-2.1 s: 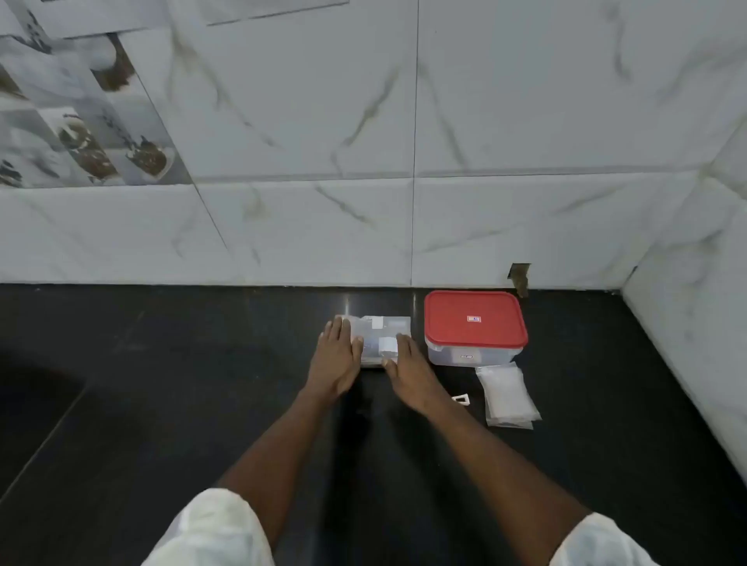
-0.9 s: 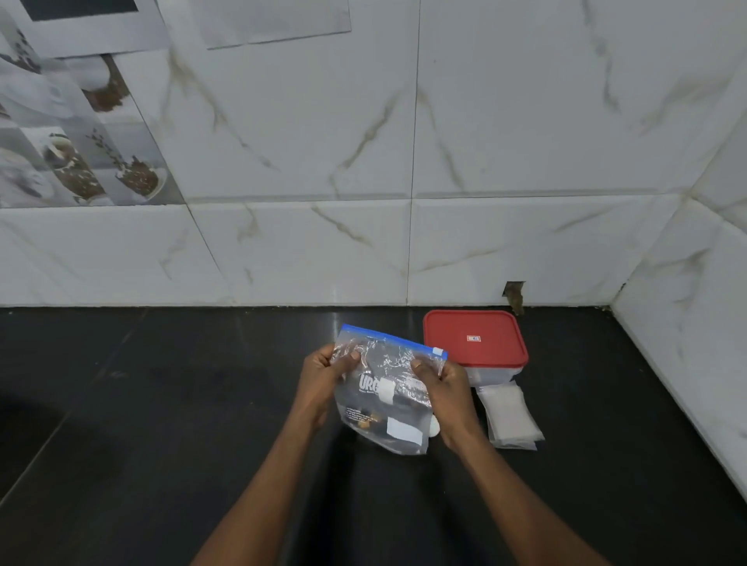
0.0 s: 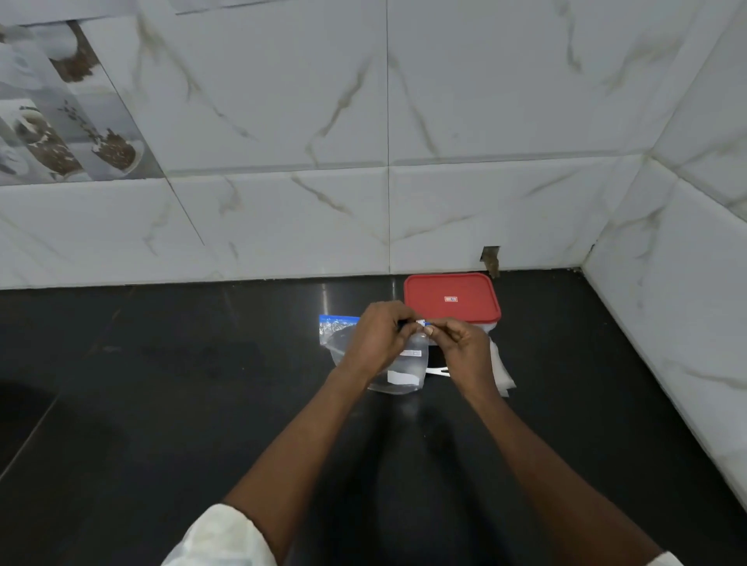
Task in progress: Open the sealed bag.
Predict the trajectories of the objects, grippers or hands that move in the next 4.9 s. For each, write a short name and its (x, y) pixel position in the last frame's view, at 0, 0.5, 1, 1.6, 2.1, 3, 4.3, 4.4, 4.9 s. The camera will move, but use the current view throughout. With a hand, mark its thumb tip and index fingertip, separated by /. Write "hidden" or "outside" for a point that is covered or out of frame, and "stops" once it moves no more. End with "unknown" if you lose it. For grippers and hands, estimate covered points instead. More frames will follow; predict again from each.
clear zip bag with blue seal: (391, 364) (391, 361) (394, 358) (400, 360) (395, 367) (406, 361) (405, 377) (404, 376) (405, 384)
left hand: (416, 327)/(415, 328) (377, 337)/(377, 339) (353, 317)/(336, 327) (377, 320)/(375, 337) (374, 331)/(370, 348) (362, 342)/(356, 338) (389, 371)/(402, 372) (389, 365)/(404, 368) (387, 381)/(394, 381)
right hand: (429, 329)/(423, 325) (429, 334)/(426, 331) (446, 338)/(443, 335) (447, 343)/(441, 339) (413, 342)/(425, 331) (456, 340)/(448, 327) (426, 363)/(418, 363) (426, 368)/(414, 368) (423, 372)/(416, 371)

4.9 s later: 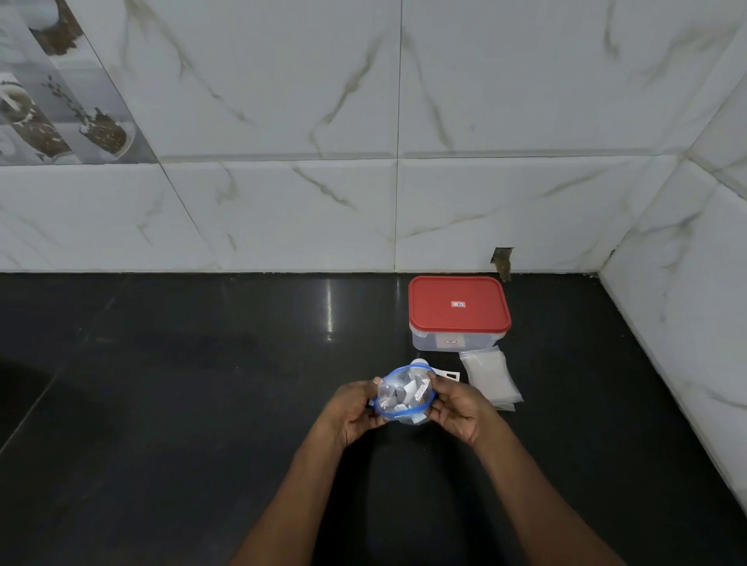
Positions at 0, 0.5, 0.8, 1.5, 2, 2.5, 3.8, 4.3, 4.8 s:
left hand: (386, 389)/(393, 390) (357, 359)/(380, 370) (383, 370)/(384, 366) (367, 386)/(373, 388) (377, 395)/(369, 362) (382, 382)/(386, 373) (408, 385)/(402, 381) (390, 384)/(382, 374) (388, 392)/(398, 384)
right hand: (424, 382)/(417, 380) (438, 356)/(415, 373) (431, 353)/(417, 365) (447, 383)/(437, 371) (456, 374)/(451, 367) (440, 379)/(430, 374) (434, 377)/(435, 371) (436, 379)/(437, 357) (429, 398)/(425, 394)

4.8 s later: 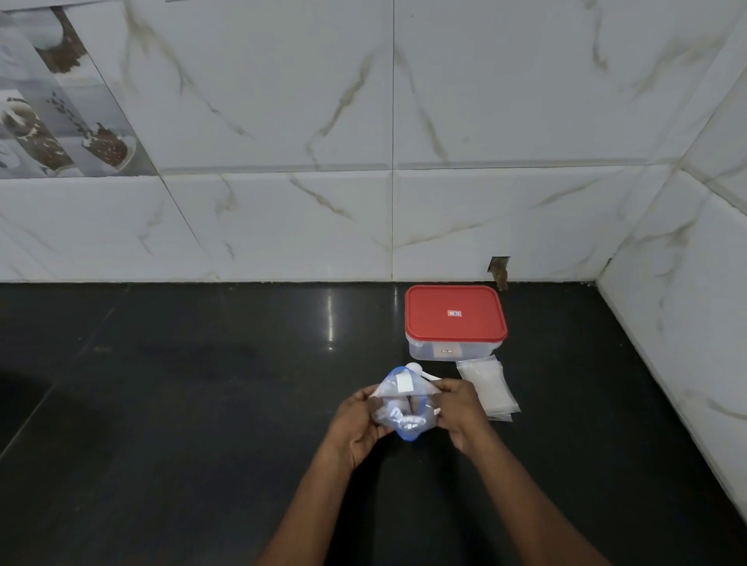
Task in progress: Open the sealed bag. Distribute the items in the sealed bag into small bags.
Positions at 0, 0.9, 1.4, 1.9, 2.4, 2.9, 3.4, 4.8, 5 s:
clear zip bag with blue seal: (406, 404) (411, 419) (404, 423) (410, 431) (402, 422) (408, 419) (406, 427) (395, 400) (379, 397)
left hand: (384, 401)/(394, 394) (392, 414)/(402, 414) (382, 409)/(392, 414) (380, 423)/(392, 426) (372, 410)/(385, 414) (375, 388)/(397, 398) (371, 420)/(379, 402) (373, 401)/(383, 376) (355, 390)/(358, 383)
right hand: (425, 408)/(420, 404) (433, 422)/(418, 419) (432, 414)/(421, 414) (434, 416)/(423, 425) (435, 398)/(421, 408) (435, 387)/(419, 400) (428, 438)/(437, 382) (414, 401)/(413, 386) (407, 392)/(403, 383)

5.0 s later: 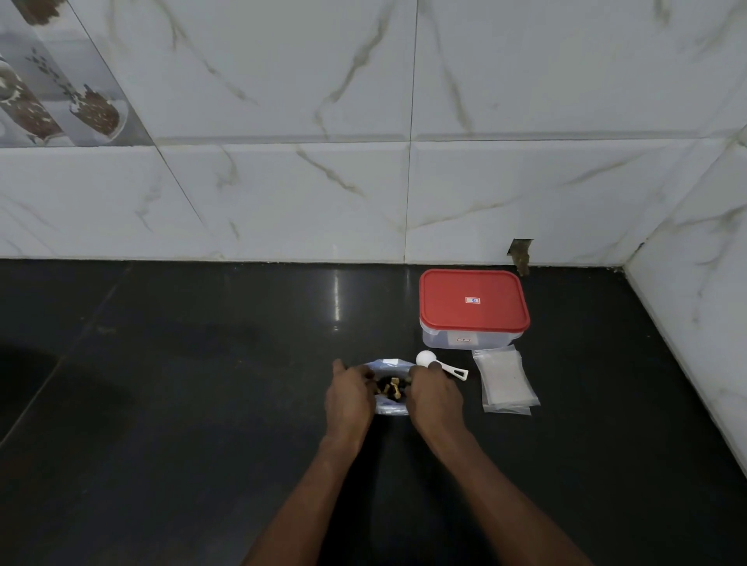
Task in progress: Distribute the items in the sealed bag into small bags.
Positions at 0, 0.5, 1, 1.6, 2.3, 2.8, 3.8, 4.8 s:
clear zip bag with blue seal: (391, 387) (383, 392) (383, 388) (382, 388) (382, 380) (380, 374) (381, 374) (375, 376)
left hand: (366, 380)/(369, 372) (378, 394)/(377, 377) (357, 385)/(367, 379) (373, 393)/(368, 364) (360, 377)/(371, 360) (366, 357)/(355, 349) (359, 367)/(367, 349) (344, 367)/(336, 375)
right hand: (421, 384)/(416, 373) (397, 388)/(391, 373) (398, 385)/(389, 367) (398, 386)/(393, 366) (401, 385)/(394, 372) (403, 369)/(400, 356) (408, 372)/(407, 357) (524, 390)/(524, 390)

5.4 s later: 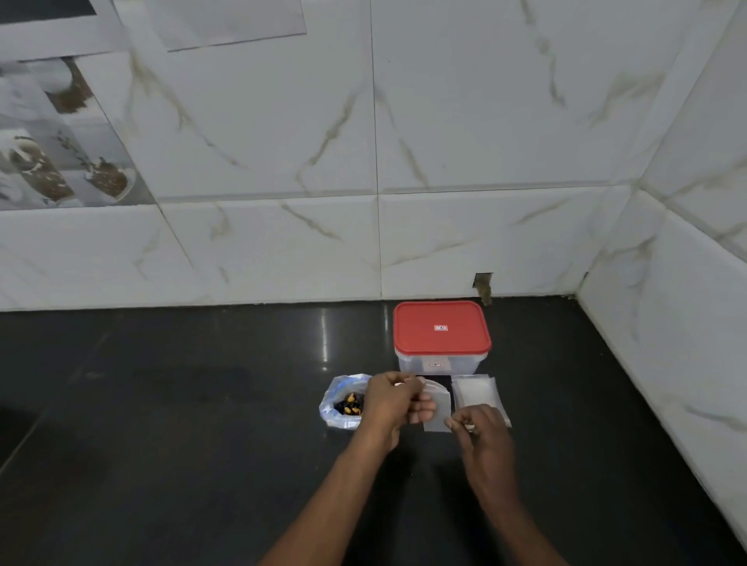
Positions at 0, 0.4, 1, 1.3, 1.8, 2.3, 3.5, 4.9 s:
small clear plastic bag: (435, 407) (434, 413) (430, 397) (414, 411) (358, 442) (339, 443) (354, 435) (358, 435)
white plastic measuring spoon: (416, 387) (416, 387) (416, 387) (416, 387) (414, 386) (372, 406) (378, 394) (369, 412)
left hand: (421, 383)/(420, 383) (419, 396)/(427, 399) (452, 427)/(422, 369) (435, 431)/(410, 387) (378, 457)/(355, 424) (362, 442)/(341, 424) (367, 433)/(359, 411) (373, 430)/(360, 411)
right hand: (450, 423)/(451, 427) (438, 397)/(437, 395) (448, 389)/(442, 395) (422, 401)/(424, 412) (445, 429)/(439, 419) (380, 439)/(377, 421) (378, 421)/(379, 411) (384, 434)/(379, 414)

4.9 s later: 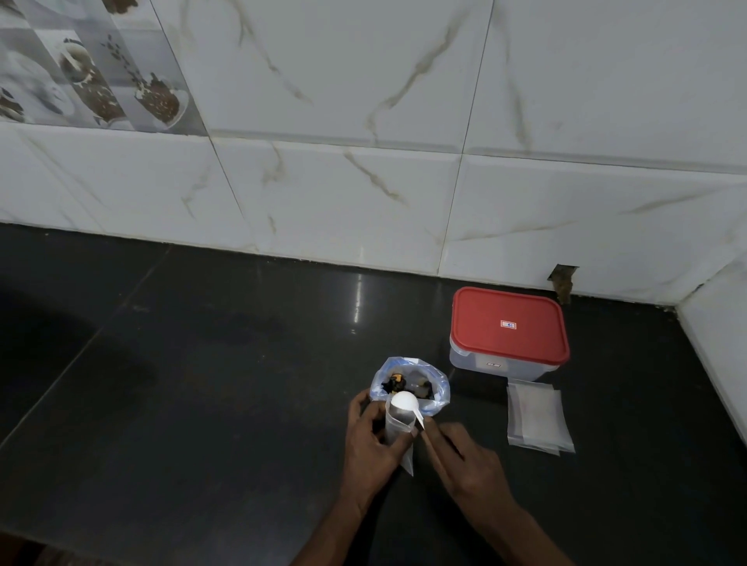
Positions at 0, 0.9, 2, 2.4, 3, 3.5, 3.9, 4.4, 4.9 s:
white plastic measuring spoon: (416, 411) (418, 395) (407, 420) (422, 390) (406, 396) (411, 395) (411, 392) (419, 386) (406, 417)
right hand: (430, 440)/(427, 416) (425, 392)/(426, 406) (421, 453)/(417, 425) (426, 396)/(424, 394) (412, 395)/(413, 411) (422, 394)/(420, 409) (423, 395)/(420, 408) (432, 387)/(429, 401) (418, 444)/(411, 436)

